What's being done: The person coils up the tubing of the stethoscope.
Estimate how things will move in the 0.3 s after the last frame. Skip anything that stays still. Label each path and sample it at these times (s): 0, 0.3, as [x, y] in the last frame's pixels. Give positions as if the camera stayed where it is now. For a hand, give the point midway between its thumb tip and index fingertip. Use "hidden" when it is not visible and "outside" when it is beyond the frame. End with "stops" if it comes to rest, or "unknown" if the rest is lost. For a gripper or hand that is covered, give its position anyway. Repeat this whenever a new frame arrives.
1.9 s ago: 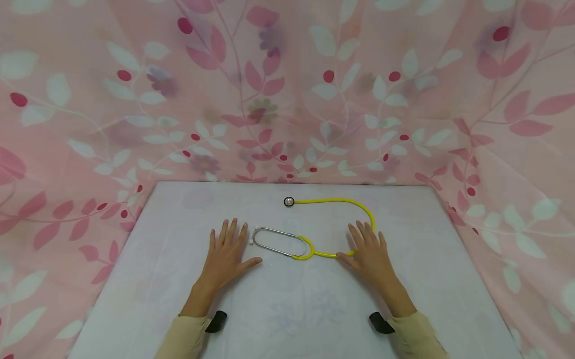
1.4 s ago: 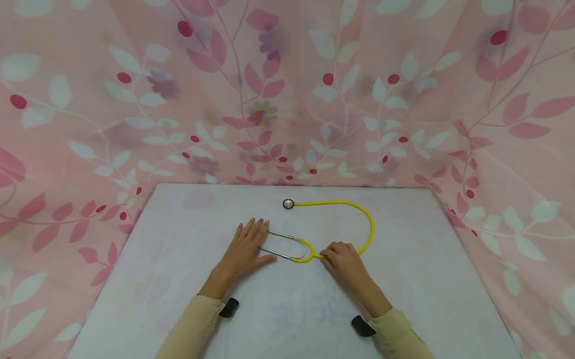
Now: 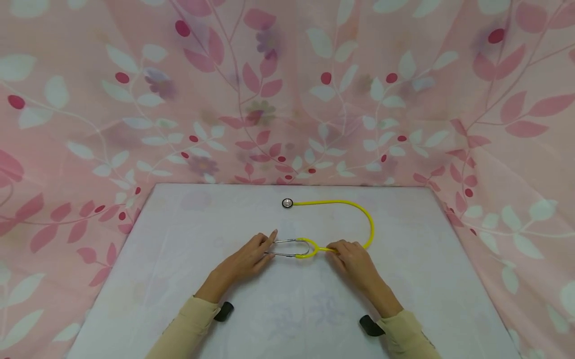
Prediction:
right hand: [326, 254] [339, 252]

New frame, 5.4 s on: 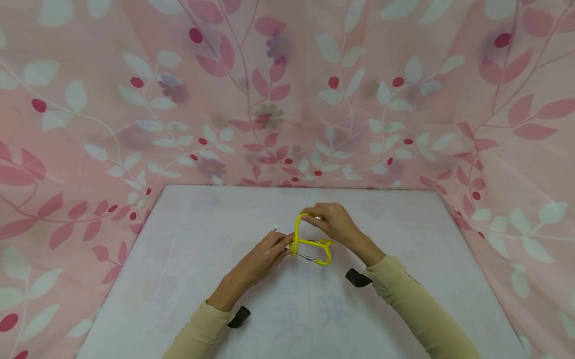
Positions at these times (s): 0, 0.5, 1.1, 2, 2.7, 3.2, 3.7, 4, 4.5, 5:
yellow stethoscope: [305, 242] [306, 242] [305, 236] [299, 228] [298, 230] [298, 232] [297, 237] [300, 240] stops
left hand: [291, 248] [291, 246] [286, 239] [279, 231] [281, 230] [282, 234] [287, 237] [289, 241] stops
right hand: [300, 219] [299, 226] [292, 240] [284, 252] [293, 261] [300, 261] [302, 243] [304, 231] [308, 225] [307, 225]

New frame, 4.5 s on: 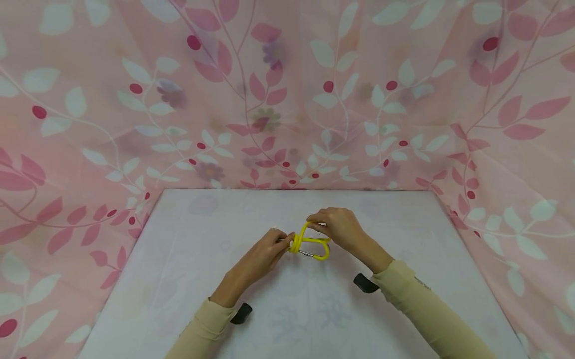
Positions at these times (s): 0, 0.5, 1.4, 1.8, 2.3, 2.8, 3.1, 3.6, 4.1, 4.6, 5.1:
yellow stethoscope: [303, 241] [303, 241] [303, 241] [304, 240] [298, 231] [289, 228] [288, 230] [291, 233] [299, 237] [303, 237] [305, 238]
left hand: [290, 246] [289, 245] [289, 244] [289, 240] [284, 232] [277, 227] [276, 230] [279, 236] [286, 239] [289, 242] [291, 240]
right hand: [306, 226] [305, 226] [301, 240] [298, 242] [290, 247] [288, 264] [292, 269] [304, 243] [309, 221] [310, 219] [309, 226]

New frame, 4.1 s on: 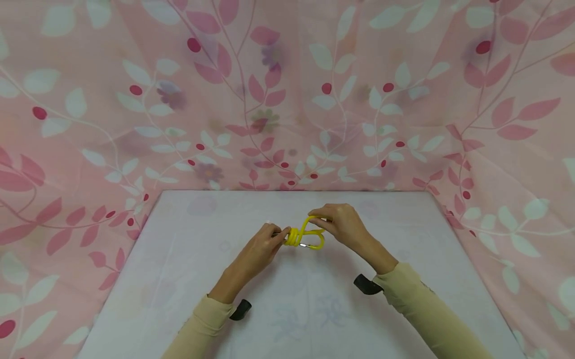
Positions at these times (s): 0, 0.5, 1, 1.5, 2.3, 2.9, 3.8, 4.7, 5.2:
yellow stethoscope: [298, 236] [302, 237] [304, 237] [299, 232] [293, 227] [291, 228] [293, 233] stops
left hand: [285, 239] [288, 241] [290, 240] [286, 233] [280, 227] [277, 228] [282, 235] stops
right hand: [308, 220] [309, 218] [307, 225] [300, 233] [291, 246] [292, 259] [299, 248] stops

